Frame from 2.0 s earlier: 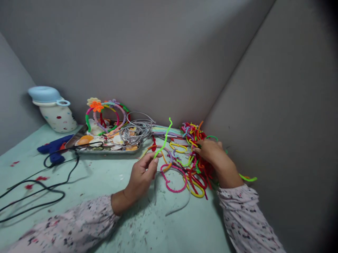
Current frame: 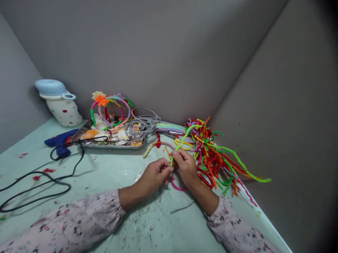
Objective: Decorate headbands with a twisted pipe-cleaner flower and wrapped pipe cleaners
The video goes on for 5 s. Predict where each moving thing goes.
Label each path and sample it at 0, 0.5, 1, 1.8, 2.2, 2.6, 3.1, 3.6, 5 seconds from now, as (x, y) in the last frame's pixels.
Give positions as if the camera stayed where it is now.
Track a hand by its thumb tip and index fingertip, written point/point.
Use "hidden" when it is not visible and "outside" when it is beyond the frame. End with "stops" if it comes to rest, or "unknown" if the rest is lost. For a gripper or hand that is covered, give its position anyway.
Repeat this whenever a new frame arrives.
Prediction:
lime green pipe cleaner: (184, 138) (185, 139) (185, 142) (186, 141) (184, 139) (174, 138) (180, 144) (182, 145) (182, 152)
left hand: (175, 168)/(171, 172) (177, 170)/(172, 173) (175, 169)/(170, 174) (174, 165)/(175, 172) (176, 170)/(173, 172) (176, 176)/(176, 176) (176, 180)/(178, 175) (176, 182)/(178, 175) (183, 189)/(180, 195)
right hand: (174, 152)/(172, 159) (175, 151)/(174, 159) (174, 153)/(176, 160) (174, 152)/(176, 159) (175, 151)/(172, 157) (174, 152)/(174, 161) (179, 150)/(177, 157) (179, 148)/(180, 154) (182, 148)/(183, 153)

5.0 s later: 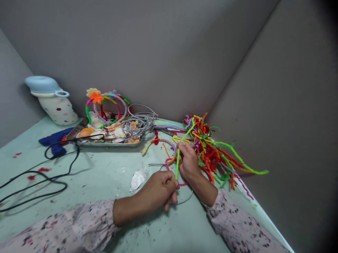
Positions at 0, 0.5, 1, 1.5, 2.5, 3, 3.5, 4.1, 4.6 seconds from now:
lime green pipe cleaner: (179, 148) (174, 148) (173, 157) (167, 170) (158, 191) (156, 204) (158, 207) (158, 201) (159, 211)
left hand: (180, 184)/(177, 190) (173, 161)/(175, 169) (171, 166)/(174, 173) (172, 160)/(173, 167) (173, 162)/(172, 170) (174, 170)/(173, 179) (175, 172)/(173, 181) (171, 165)/(175, 172) (173, 174)/(176, 181)
right hand: (179, 144)/(180, 149) (173, 147)/(174, 152) (177, 143)/(177, 150) (172, 148)/(170, 153) (172, 147)/(169, 151) (184, 140)/(181, 143) (182, 141)/(181, 142) (179, 142)/(180, 143) (184, 140)/(186, 147)

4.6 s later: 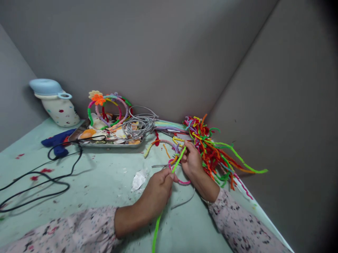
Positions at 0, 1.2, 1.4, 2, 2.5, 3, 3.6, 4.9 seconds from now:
lime green pipe cleaner: (161, 211) (159, 201) (159, 206) (156, 194) (172, 172) (200, 173) (208, 157) (203, 187)
left hand: (174, 175)/(177, 182) (168, 166)/(172, 172) (171, 169)/(174, 176) (168, 159)/(170, 166) (176, 165)/(178, 176) (169, 160)/(173, 167) (163, 155)/(164, 157) (162, 149)/(163, 156)
right hand: (185, 141)/(187, 148) (186, 141)/(181, 141) (186, 140)/(183, 142) (180, 144)/(179, 134) (186, 141)/(182, 136) (186, 138)/(182, 138) (179, 143)/(176, 143) (171, 151)/(171, 145)

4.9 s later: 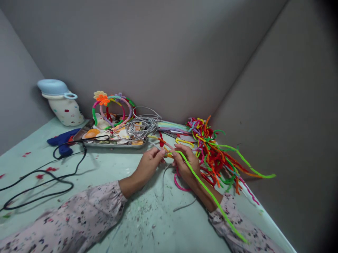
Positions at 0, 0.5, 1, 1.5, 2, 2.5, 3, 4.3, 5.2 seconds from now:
lime green pipe cleaner: (208, 190) (211, 164) (199, 152) (198, 150) (198, 151) (198, 147) (198, 149) (207, 162) (206, 169)
left hand: (165, 150)/(166, 157) (166, 152)/(165, 162) (167, 154)/(164, 163) (168, 153)/(165, 165) (167, 152)/(163, 163) (167, 152)/(163, 164) (167, 152)/(165, 161) (166, 151)/(164, 162) (165, 152)/(163, 163)
right hand: (174, 153)/(174, 146) (174, 151)/(170, 149) (172, 152)/(170, 156) (171, 154)/(170, 154) (171, 154)/(169, 156) (170, 155)/(168, 152) (169, 158)/(165, 155) (169, 158)/(166, 158) (170, 158)/(167, 159)

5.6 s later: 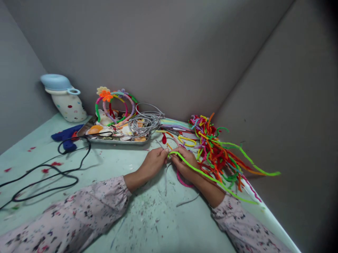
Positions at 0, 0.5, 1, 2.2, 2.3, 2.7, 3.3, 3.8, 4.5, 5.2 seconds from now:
lime green pipe cleaner: (210, 178) (210, 182) (210, 173) (206, 166) (206, 166) (206, 169) (208, 174) (210, 179) (209, 182) (211, 180)
partly wrapped wire headband: (176, 143) (177, 144) (174, 143) (168, 145) stops
left hand: (168, 149)/(166, 161) (170, 153)/(168, 161) (172, 153)/(171, 155) stops
right hand: (173, 156)/(169, 156) (174, 155)/(170, 154) (175, 153)/(173, 151) (173, 155)/(174, 150) (173, 154)/(174, 150) (173, 153)/(172, 151) (174, 152)/(172, 152) (174, 154)/(173, 153) (176, 155)/(174, 153) (173, 155)/(174, 150)

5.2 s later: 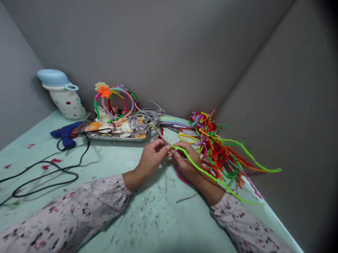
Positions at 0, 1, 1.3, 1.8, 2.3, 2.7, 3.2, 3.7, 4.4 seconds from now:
lime green pipe cleaner: (211, 176) (209, 167) (213, 167) (211, 172) (210, 172) (212, 172) (215, 185) (159, 197) (141, 194)
partly wrapped wire headband: (166, 143) (168, 142) (169, 142) (172, 141) (173, 141) (175, 141) (184, 139) (183, 136) (178, 140)
left hand: (172, 146)/(170, 150) (170, 145)/(169, 152) (170, 146)/(169, 151) (171, 147)/(170, 149) (170, 145)/(169, 148) (170, 147)/(169, 149) (179, 153)/(177, 155) (171, 150)/(173, 149) (171, 148)/(172, 151)

